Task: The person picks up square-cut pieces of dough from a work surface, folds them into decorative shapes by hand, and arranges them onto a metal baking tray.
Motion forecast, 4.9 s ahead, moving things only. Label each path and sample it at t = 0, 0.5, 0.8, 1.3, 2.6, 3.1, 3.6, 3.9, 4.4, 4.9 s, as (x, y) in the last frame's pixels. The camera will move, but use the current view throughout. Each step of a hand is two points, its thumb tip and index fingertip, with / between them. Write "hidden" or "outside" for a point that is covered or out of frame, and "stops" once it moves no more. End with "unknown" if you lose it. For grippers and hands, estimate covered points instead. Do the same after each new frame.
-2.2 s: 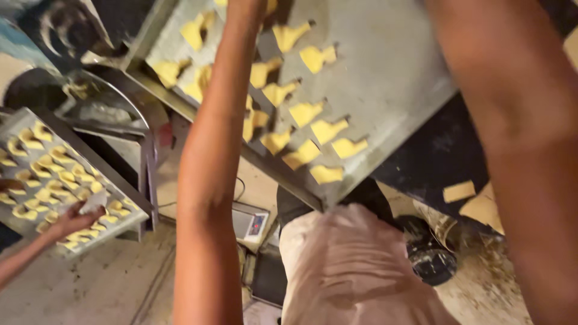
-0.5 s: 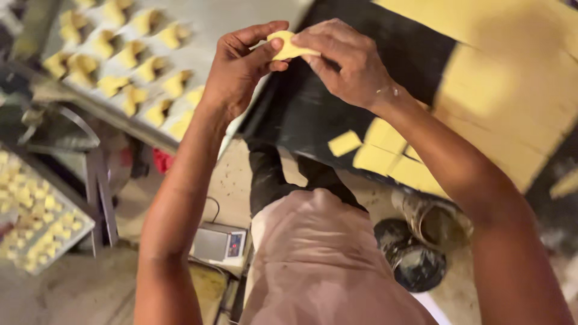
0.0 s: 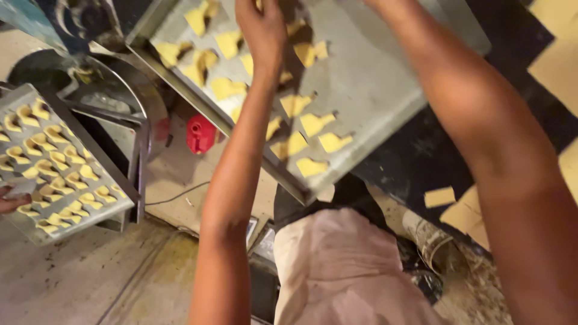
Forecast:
yellow dough piece: (378, 33) outside stops
yellow dough piece: hidden hidden hidden hidden hidden hidden hidden (496, 137) (387, 106) (344, 62)
left hand: outside outside (523, 138)/(533, 125) (575, 174)/outside unknown

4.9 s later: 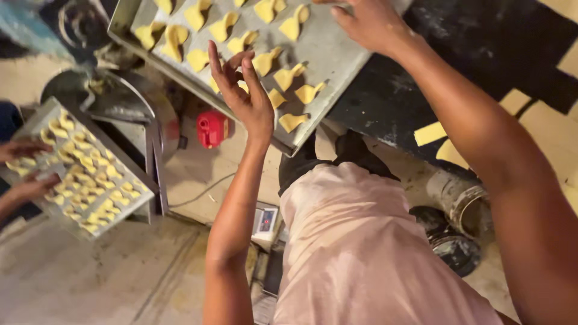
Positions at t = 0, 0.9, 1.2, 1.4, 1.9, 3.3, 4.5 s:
yellow dough piece: (430, 134) (448, 142) (388, 106) (346, 63) (319, 38) stops
left hand: (251, 61)/(214, 43) (451, 148)/(465, 129) (396, 112)/(388, 58) (343, 69)/(294, 40) (286, 67)/(236, 51) (541, 73)/(530, 67) (394, 52)/(390, 19)
right hand: (348, 18)/(348, 5) (472, 168)/(473, 150) (412, 125)/(407, 117) (360, 69)/(355, 59) (358, 37)/(346, 21) (559, 125)/outside (401, 59)/(402, 39)

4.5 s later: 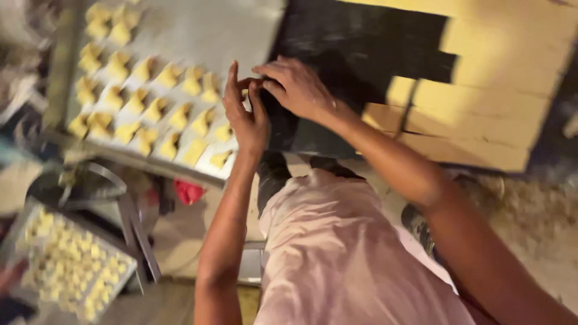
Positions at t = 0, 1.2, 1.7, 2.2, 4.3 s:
yellow dough piece: hidden (265, 105) hidden hidden (145, 62)
left hand: (256, 84)/(238, 63) (262, 102)/(261, 89) (169, 67)/(171, 78) (117, 62)/(88, 46) (145, 101)/(116, 90)
right hand: (269, 87)/(263, 72) (277, 108)/(269, 104) unknown

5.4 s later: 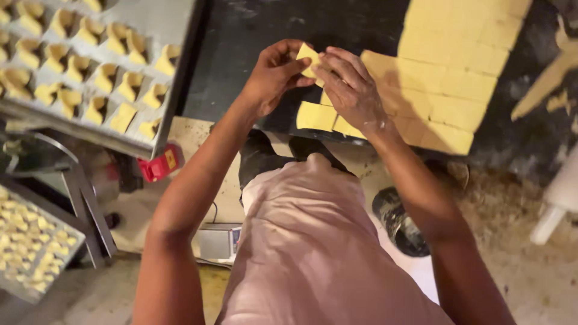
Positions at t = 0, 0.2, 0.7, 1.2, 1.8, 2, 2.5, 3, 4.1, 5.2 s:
yellow dough piece: (309, 61) (246, 64) (112, 3) outside stops
yellow dough piece: (315, 116) (315, 116) (315, 116) (315, 116) (317, 115) (293, 108) (261, 83) (204, 48) (151, 3) (151, 3)
left hand: (306, 59)/(310, 51) (243, 58)/(246, 54) (107, 18)/(84, 9) (206, 68)/(204, 57) (310, 118)/(315, 93) (293, 106)/(293, 98) (258, 80)/(255, 74) (195, 42)/(198, 32) outside (159, 17)/outside
right hand: (324, 82)/(318, 64) (260, 70)/(248, 60) outside outside (341, 125)/(342, 114) (322, 132)/(322, 117) (272, 97)/(259, 85) (209, 50)/(201, 35) (297, 64)/(301, 55) (168, 10)/(173, 4)

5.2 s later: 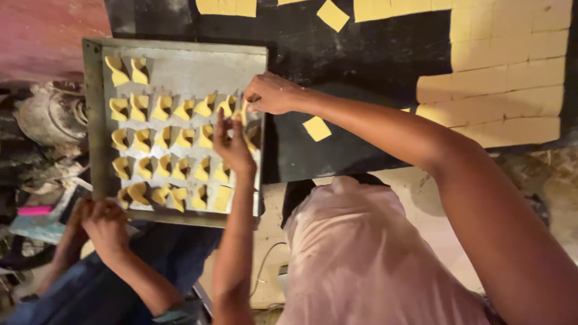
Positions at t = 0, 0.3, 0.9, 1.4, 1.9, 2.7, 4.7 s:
yellow dough piece: (246, 7) (246, 7) (246, 7) (257, 8) (268, 8) (182, 95) (153, 68)
left hand: (240, 118)/(223, 108) (235, 125)/(210, 110) (57, 154)/(29, 161) outside (255, 1)/outside (177, 94)/(151, 59) (205, 50)/(202, 47)
right hand: (248, 111)/(248, 104) (254, 103)/(247, 104) (336, 86)/(336, 76) (408, 114)/(406, 104) (410, 107)/(406, 93) (192, 90)/(182, 83) unknown

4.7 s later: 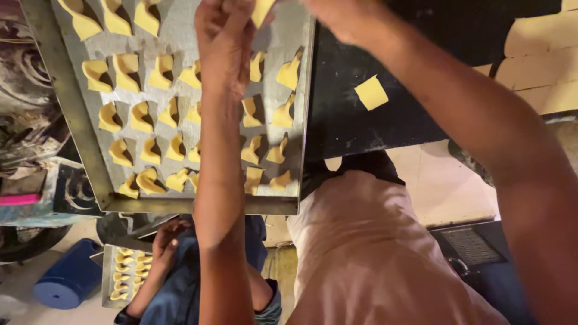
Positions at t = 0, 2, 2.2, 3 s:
yellow dough piece: (262, 11) (187, 34) stops
left hand: (238, 1)/outside (189, 67)/(153, 47) (218, 34)/(193, 8) (226, 60)/(219, 47)

